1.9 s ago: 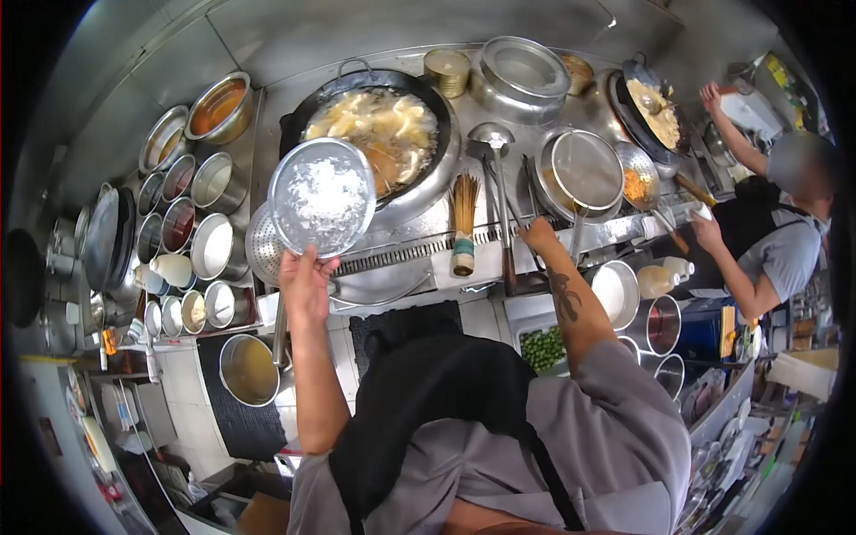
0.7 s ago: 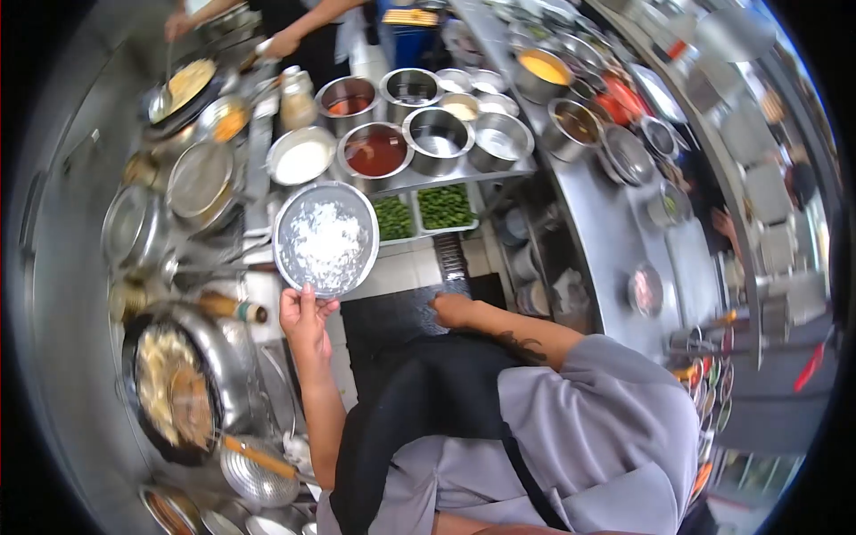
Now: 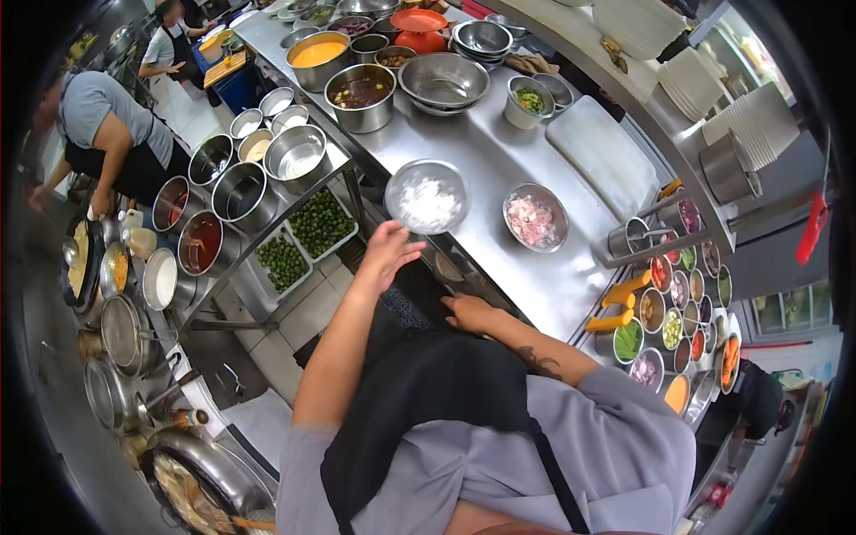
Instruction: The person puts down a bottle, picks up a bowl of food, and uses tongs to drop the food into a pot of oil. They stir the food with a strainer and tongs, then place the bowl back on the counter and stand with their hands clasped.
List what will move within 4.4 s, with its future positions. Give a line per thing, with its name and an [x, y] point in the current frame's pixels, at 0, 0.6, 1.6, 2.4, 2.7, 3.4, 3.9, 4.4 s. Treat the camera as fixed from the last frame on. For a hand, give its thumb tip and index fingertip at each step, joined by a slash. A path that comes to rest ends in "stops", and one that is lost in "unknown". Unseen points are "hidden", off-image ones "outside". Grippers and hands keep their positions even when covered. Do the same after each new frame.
shallow metal bowl with white starch: [427, 197] [468, 156] [468, 156] hidden hidden hidden hidden hidden
fine mesh skimmer with metal handle: [119, 330] [119, 330] [119, 330] [120, 333] [120, 335] [66, 410] [106, 471] [179, 515]
left hand: [405, 229]/[406, 226] [289, 322]/[291, 324] [244, 356]/[244, 365] [290, 464]/[294, 465] [304, 455]/[306, 457] [346, 460]/[351, 473] [396, 422]/[412, 429] [369, 476]/[377, 481]
right hand: [449, 322]/[443, 301] [430, 308]/[422, 292] [352, 290]/[356, 281] [166, 333]/[174, 334] [145, 344]/[149, 347] [82, 397]/[81, 397] [106, 420]/[107, 420] [156, 468]/[157, 468]

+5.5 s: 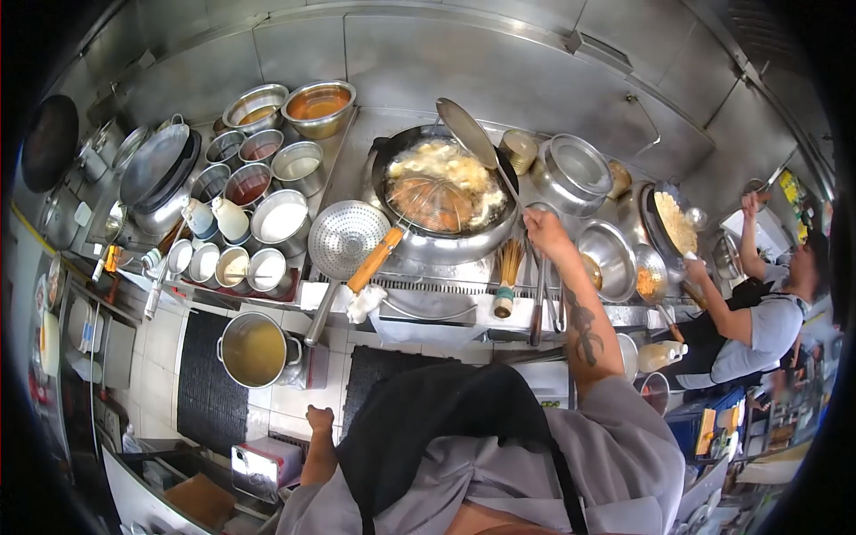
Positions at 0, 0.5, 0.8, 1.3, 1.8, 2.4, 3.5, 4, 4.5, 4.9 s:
fine mesh skimmer with metal handle: [467, 132] [440, 139] [435, 156] [477, 151] [500, 150] [515, 154] [503, 183] [496, 139] [499, 184] [460, 166]
left hand: [326, 408]/[314, 408] [328, 415]/[316, 414] [329, 416]/[319, 416] [334, 414]/[328, 412] [365, 274]/[363, 249] [387, 275]/[382, 251] [379, 271]/[378, 247] [378, 270]/[382, 247] [377, 261]/[378, 240] [380, 262]/[383, 245]
right hand: [525, 216]/[523, 216] [518, 214]/[517, 215] [502, 215]/[504, 217] [549, 228]/[546, 229] [548, 239]/[543, 239] [549, 236]/[544, 234] [546, 238]/[544, 240] [536, 222]/[527, 221] [546, 229]/[542, 232] [508, 218]/[504, 220]

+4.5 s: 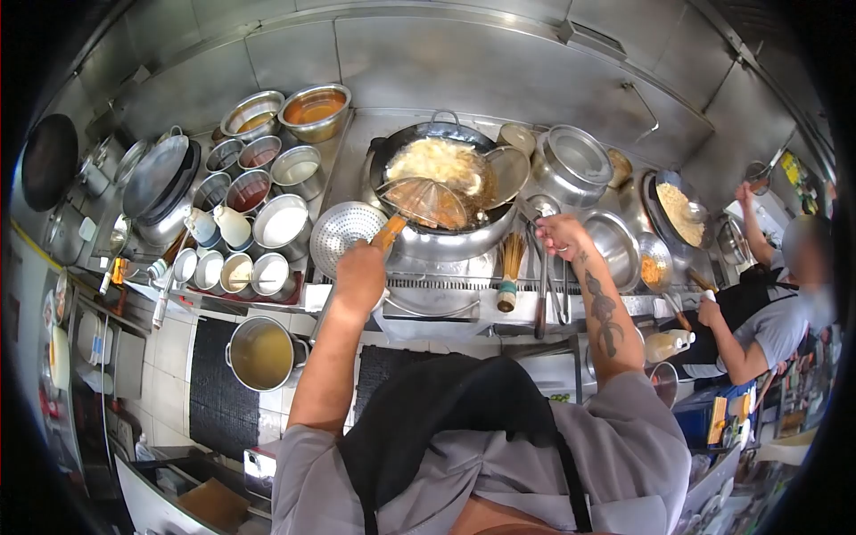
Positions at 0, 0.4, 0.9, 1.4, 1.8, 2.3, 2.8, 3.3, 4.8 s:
fine mesh skimmer with metal handle: [499, 178] [461, 160] [467, 153] [465, 136] [425, 125] [496, 127] [494, 160] [500, 157] [518, 138]
right hand: [544, 220]/[541, 224] [506, 212]/[502, 213] [518, 210]/[514, 210] [514, 208]/[507, 208] [495, 201]/[487, 199] [533, 205]/[529, 202] [529, 222]/[524, 217] [540, 222]/[534, 219] [545, 220]/[539, 214]

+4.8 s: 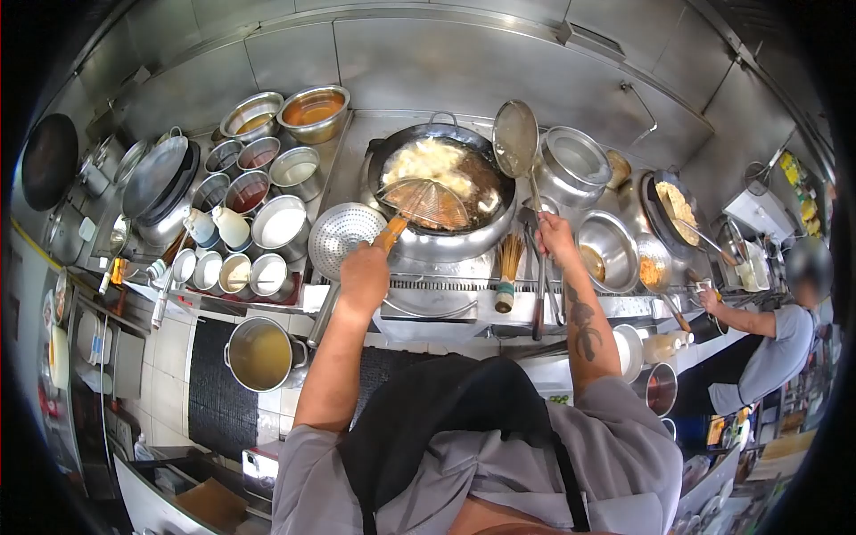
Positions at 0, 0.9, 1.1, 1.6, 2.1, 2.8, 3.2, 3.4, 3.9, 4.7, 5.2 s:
fine mesh skimmer with metal handle: [515, 139] [490, 149] [499, 148] [493, 134] [485, 143] [552, 135] [542, 134] [505, 113] [432, 137] [423, 153] [447, 147]
wire spider strainer with wooden handle: [419, 201] [415, 202] [416, 203] [419, 202] [420, 201] [426, 203] [429, 202] [428, 204] [427, 209] stops
left hand: [374, 260]/[377, 249] [373, 262]/[377, 244] [374, 263]/[376, 246] [377, 265]/[378, 246] [382, 268]/[379, 251] [390, 273]/[384, 249] [389, 274]/[389, 251] [395, 278]/[388, 252] [405, 289]/[396, 264] [430, 299]/[417, 268] [435, 304]/[410, 271]
right hand: [542, 221]/[536, 215] [519, 211]/[513, 206] [532, 217]/[526, 214] [519, 203]/[514, 201] [518, 210]/[513, 206] [566, 207]/[559, 203] [557, 197]/[556, 194] [559, 194]/[556, 184] [498, 202]/[491, 199] [494, 201]/[492, 204] [511, 193]/[507, 193]

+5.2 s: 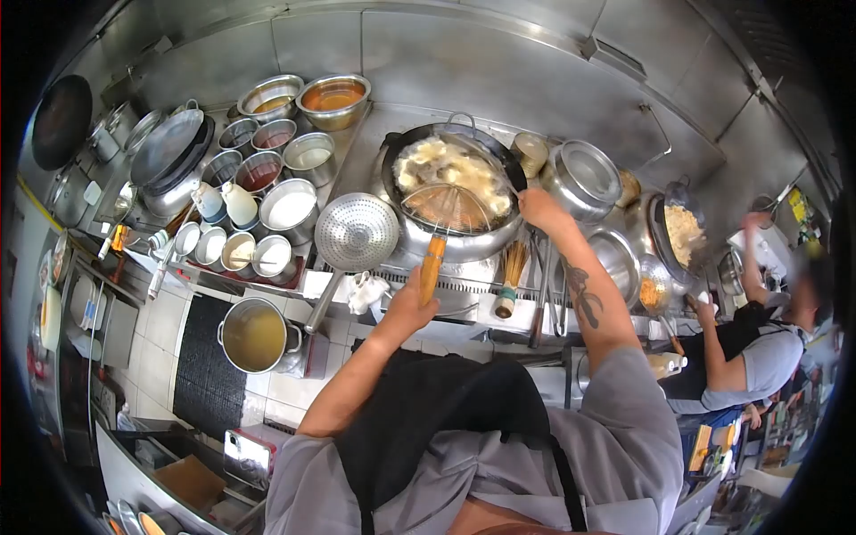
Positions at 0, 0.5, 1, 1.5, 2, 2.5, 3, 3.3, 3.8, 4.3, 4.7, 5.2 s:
fine mesh skimmer with metal handle: [465, 147] [462, 142] [509, 133] [501, 178] [472, 162] [485, 151] [466, 136] [437, 122] [439, 139] [454, 144] [448, 146] [491, 154]
left hand: [438, 302]/[417, 266] [425, 294]/[413, 265] [411, 284]/[403, 257] [406, 272]/[398, 253] [420, 286]/[413, 264] [425, 305]/[417, 275] [418, 311]/[406, 296] [416, 316]/[400, 300] [421, 314]/[399, 284] [416, 314]/[395, 287] [412, 314]/[394, 287] [401, 314]/[384, 291]
right hand: [524, 200]/[520, 199] [526, 201]/[521, 196] [560, 198]/[554, 198] [552, 224]/[547, 228] [519, 217]/[513, 217] [529, 208]/[523, 210] [521, 202]/[515, 203] [519, 197]/[511, 195] [501, 199]/[492, 199] [521, 205]/[519, 209] [520, 211]/[515, 209] [566, 221]/[561, 212]

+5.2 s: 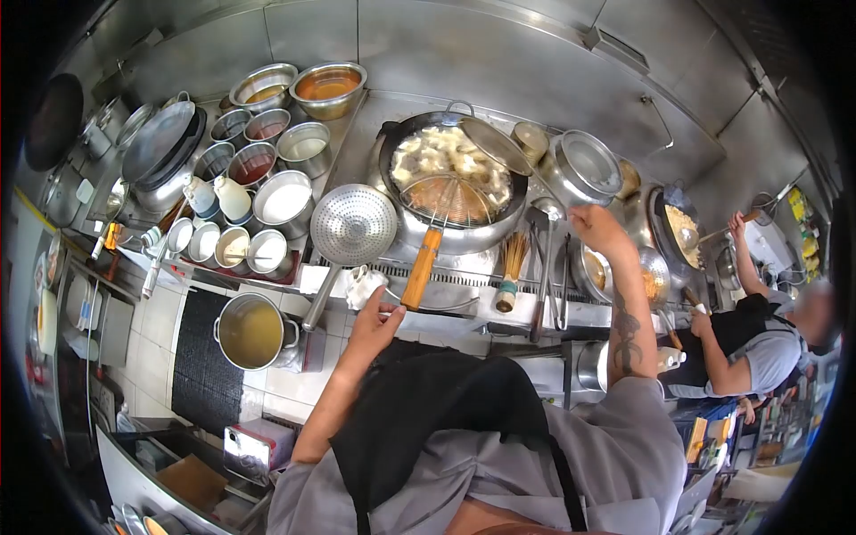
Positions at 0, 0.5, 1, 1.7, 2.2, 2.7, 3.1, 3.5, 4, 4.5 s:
fine mesh skimmer with metal handle: [495, 146] [438, 172] [461, 125] [526, 130] [532, 160] [505, 186] [480, 164] [467, 151] [485, 147] [463, 133]
left hand: [401, 311]/[383, 287] [408, 314]/[393, 290] [414, 315]/[392, 285] [413, 288]/[405, 257] [401, 263]/[394, 242] [390, 248]/[382, 233] [399, 247]/[390, 232] [410, 277]/[401, 258] [419, 292]/[414, 270] [416, 297]/[407, 268]
right hand: [571, 217]/[567, 207] [544, 216]/[537, 209] [537, 181]/[535, 178] [565, 197]/[565, 207] [572, 217]/[566, 219] [554, 228]/[553, 229] [521, 223]/[519, 221] [516, 212]/[511, 207] [530, 204]/[526, 200] [517, 195]/[511, 192]

